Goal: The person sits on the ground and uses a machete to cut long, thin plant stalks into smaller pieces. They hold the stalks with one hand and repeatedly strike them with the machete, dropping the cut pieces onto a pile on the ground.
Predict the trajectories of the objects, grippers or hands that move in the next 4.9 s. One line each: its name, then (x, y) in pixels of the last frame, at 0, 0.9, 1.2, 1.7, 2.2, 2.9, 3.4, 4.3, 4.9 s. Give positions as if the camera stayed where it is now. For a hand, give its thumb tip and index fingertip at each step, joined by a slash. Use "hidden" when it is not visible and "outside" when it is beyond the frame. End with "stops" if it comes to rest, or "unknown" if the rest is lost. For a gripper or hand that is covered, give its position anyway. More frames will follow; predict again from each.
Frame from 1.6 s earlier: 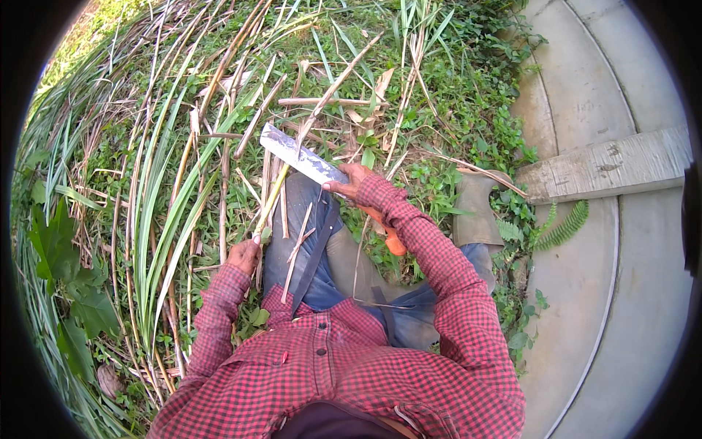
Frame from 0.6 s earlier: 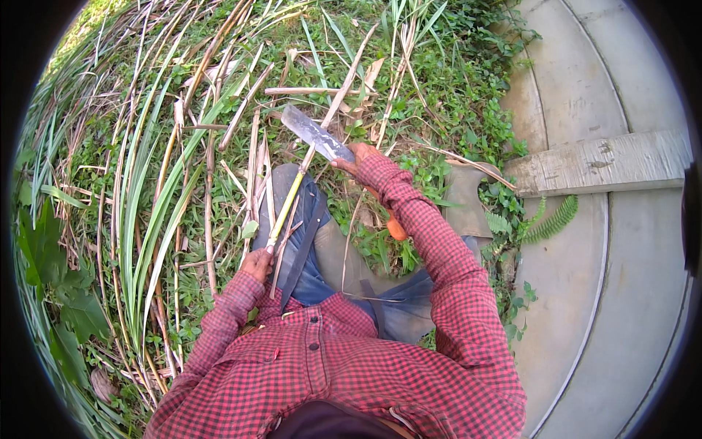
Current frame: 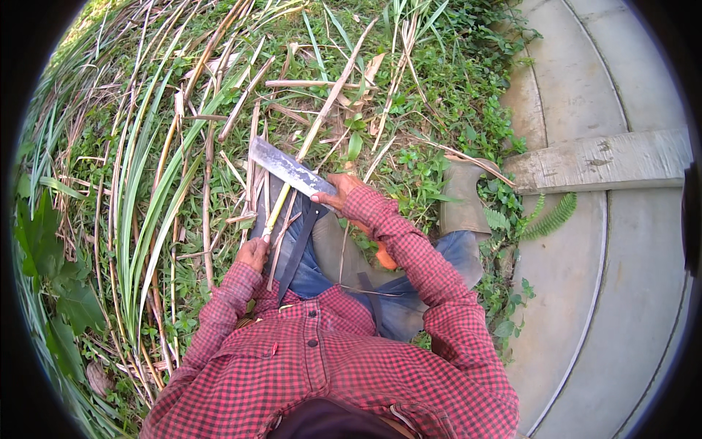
machete with orange handle: (318, 188) (330, 139) (324, 173) (299, 210) (352, 174) (351, 154) (362, 138) (334, 168) (382, 89)
long yellowish cane stalk: (301, 157) (283, 166) (289, 168) (284, 168) (286, 149) (296, 161) (303, 156) (298, 164) (306, 153)
left hand: (265, 237)/(266, 254) (238, 235)/(235, 263) (243, 239)/(240, 267) (240, 237)/(243, 262) (233, 230)/(236, 253) (238, 245)/(236, 274) (242, 252)/(237, 279) (244, 252)/(239, 281) (239, 266)/(239, 297)
right hand: (317, 195)/(332, 182) (322, 144)/(337, 139) (318, 184)/(332, 172) (301, 217)/(314, 202) (345, 179)/(353, 176) (340, 168)/(352, 167) (348, 147)/(358, 145) (332, 182)/(339, 174) (372, 92)/(382, 90)

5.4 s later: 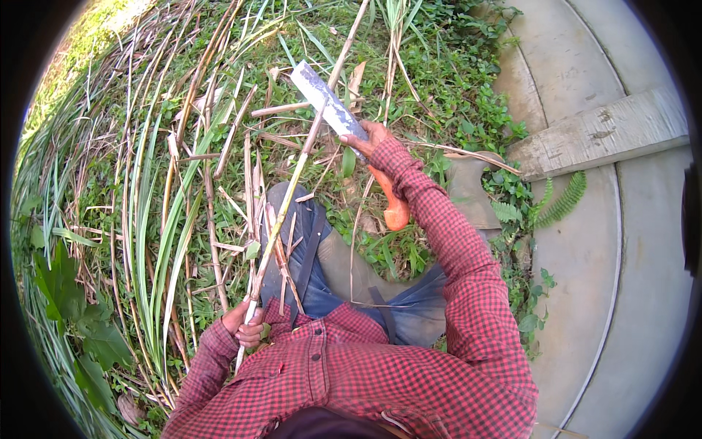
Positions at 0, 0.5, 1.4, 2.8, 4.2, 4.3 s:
machete with orange handle: (353, 134) (328, 170) (346, 153) (362, 143) (369, 137) (363, 135)
long yellowish cane stalk: (296, 176) (289, 177) (286, 185) (284, 196) stops
left hand: (248, 297)/(250, 326) (243, 285)/(247, 314) (242, 292)/(248, 315) (252, 299)/(252, 308) (260, 292)/(264, 300) (260, 291)/(266, 302)
right hand: (346, 138)/(359, 129) (334, 175)/(342, 156) (340, 162)/(351, 153) (348, 154)/(360, 150) (355, 140)/(361, 136) (352, 143)/(356, 135)

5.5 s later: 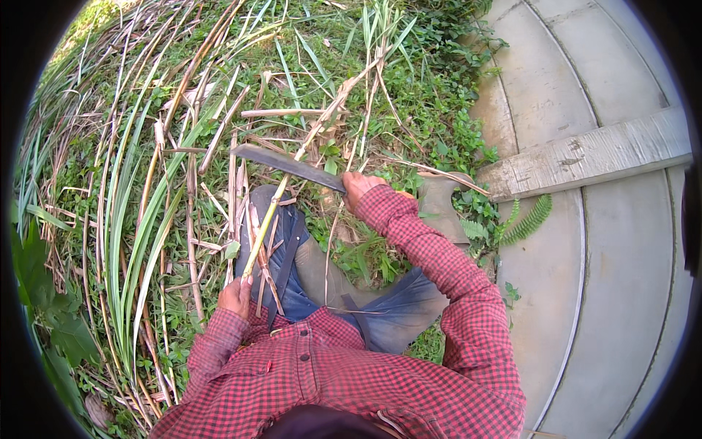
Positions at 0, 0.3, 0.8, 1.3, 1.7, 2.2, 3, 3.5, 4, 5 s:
machete with orange handle: (325, 179) (363, 147) (496, 231) (411, 345) (408, 348) (408, 346) hidden hidden (480, 273) (384, 196)
long yellowish cane stalk: (280, 190) (284, 192) (280, 179) (310, 174) (310, 174) (310, 174) (310, 174) (310, 174) (328, 193) (326, 201)
left hand: (250, 279)/(247, 288) (244, 285)/(240, 287) (219, 262)/(232, 278) (218, 256)/(213, 237) (223, 250)/(211, 238) (213, 251)/(200, 239) (217, 251)/(205, 242) (221, 250)/(215, 241) (276, 267)/(281, 289) (291, 277)/(280, 280)
right hand: (354, 190)/(355, 182) (375, 161)/(380, 157) (483, 257)/(501, 244) (394, 357)/(412, 357) (390, 357)/(405, 361) (390, 358)/(402, 362) (390, 359)/(404, 361) (409, 364)/(416, 365) (467, 290)/(466, 292) (391, 212)/(403, 202)

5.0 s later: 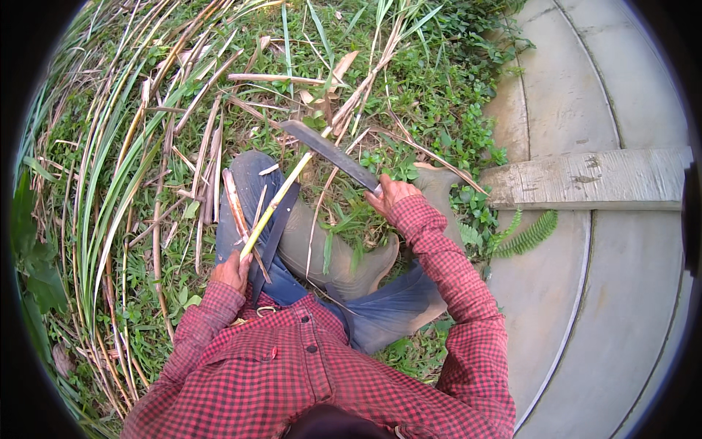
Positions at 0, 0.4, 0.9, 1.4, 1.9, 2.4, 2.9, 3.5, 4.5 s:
machete with orange handle: (362, 177) (349, 180) (372, 139) (357, 141) (356, 151) (377, 188) (369, 200) (326, 203) (330, 205)
long yellowish cane stalk: (294, 175) (290, 179) (273, 177) (267, 169) (263, 177) (273, 170) (258, 165) (293, 146) (305, 169)
left hand: (248, 254)/(239, 256) (245, 260)/(237, 261) (218, 270)/(221, 282) (203, 265)/(211, 274) (165, 270)/(163, 261) (278, 182)/(271, 172) (270, 157)/(259, 178) (249, 189)/(248, 220) (275, 220)/(258, 235)
right hand: (367, 196)/(383, 187) (369, 192)/(384, 180) (373, 155)/(386, 152) (357, 163)/(370, 158) (359, 170)/(371, 171) (365, 206)/(369, 207) (358, 215)/(364, 214) (333, 230)/(350, 221) (348, 229)/(363, 215)

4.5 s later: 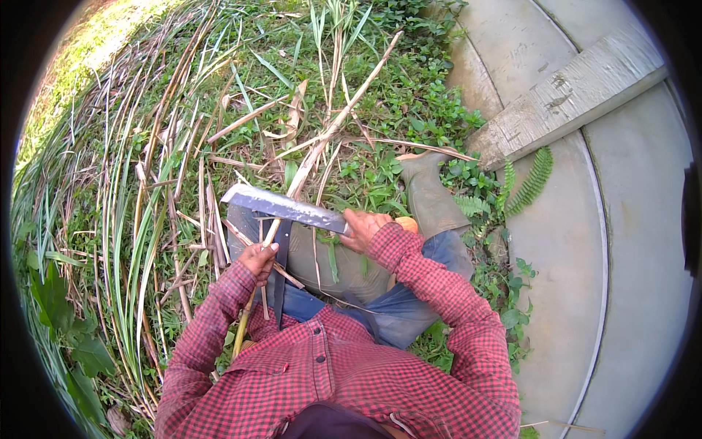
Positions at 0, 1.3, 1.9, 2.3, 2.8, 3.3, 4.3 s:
machete with orange handle: (321, 218) (290, 227) (350, 152) (311, 219) (318, 217) (323, 224) (332, 179)
long yellowish cane stalk: (292, 194) (272, 202) (273, 187) (275, 207) (274, 219) (270, 213) (284, 223)
left hand: (276, 244)/(265, 261) (250, 256)/(250, 267) (237, 282)/(231, 290) (242, 278)/(251, 292) (254, 281)/(254, 292) (256, 283)/(251, 285) (252, 285)/(263, 302)
right hand: (344, 235)/(354, 219) (317, 241)/(328, 224) (358, 171)/(370, 165) (337, 227)/(341, 210) (342, 232)/(351, 216) (348, 234)/(355, 219) (349, 195)/(358, 181)

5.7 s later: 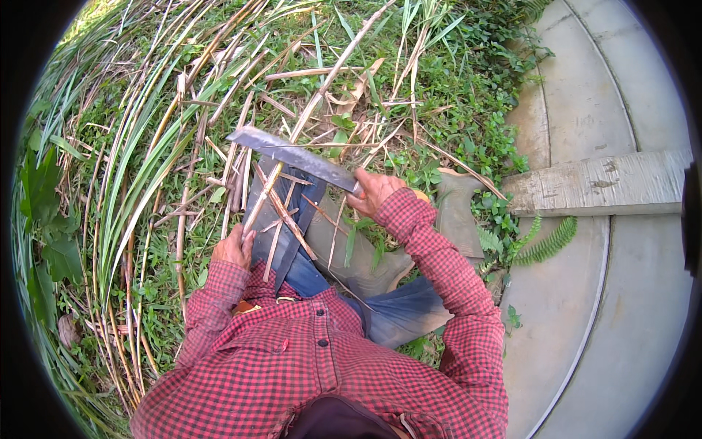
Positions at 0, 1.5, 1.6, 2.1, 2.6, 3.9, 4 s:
machete with orange handle: (331, 173) (387, 79) (407, 81) (317, 183) (337, 188) (336, 199) (367, 171)
long yellowish cane stalk: (270, 183) (267, 163) (268, 171) (277, 169) (289, 184) (291, 199) (289, 201)
left hand: (253, 234)/(243, 232) (217, 266)/(211, 266) (224, 259)/(216, 259) (271, 185)/(272, 191) (288, 188)/(291, 194) (283, 209)/(289, 220) (280, 215)/(287, 226)
right hand: (351, 198)/(364, 183) (404, 100)/(415, 94) (410, 98)/(421, 98) (338, 211)/(351, 197) (352, 214)/(366, 200) (352, 224)/(366, 210) (377, 196)/(391, 188)

